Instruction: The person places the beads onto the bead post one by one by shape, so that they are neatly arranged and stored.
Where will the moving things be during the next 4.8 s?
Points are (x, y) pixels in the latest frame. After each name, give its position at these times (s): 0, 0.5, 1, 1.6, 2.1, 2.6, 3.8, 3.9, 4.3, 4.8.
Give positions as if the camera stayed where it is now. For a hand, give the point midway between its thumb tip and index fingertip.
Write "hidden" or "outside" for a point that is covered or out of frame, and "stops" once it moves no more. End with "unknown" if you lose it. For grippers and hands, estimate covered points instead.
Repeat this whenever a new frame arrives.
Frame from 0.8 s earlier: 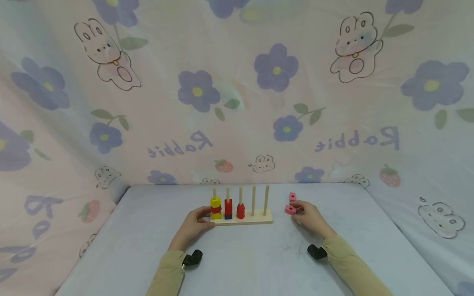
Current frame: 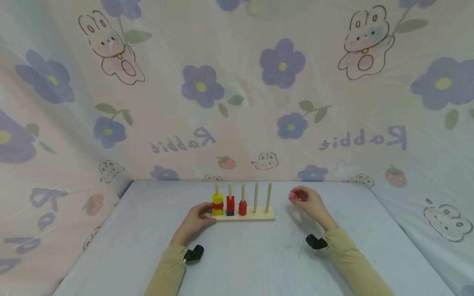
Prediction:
pink wooden bead: (293, 197) (283, 177) (268, 176) (257, 181) (256, 199) (255, 210) stops
right hand: (294, 197) (284, 176) (270, 176) (259, 182) (258, 200) (259, 210) (300, 192) (299, 193) (295, 193) (297, 197)

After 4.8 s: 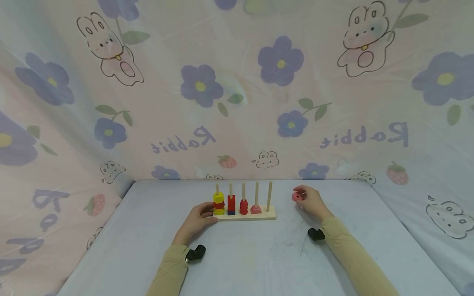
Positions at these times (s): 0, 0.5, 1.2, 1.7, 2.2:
pink wooden bead: (296, 197) (301, 189) (292, 170) (268, 174) (256, 181)
right hand: (298, 196) (303, 189) (295, 170) (270, 175) (258, 182)

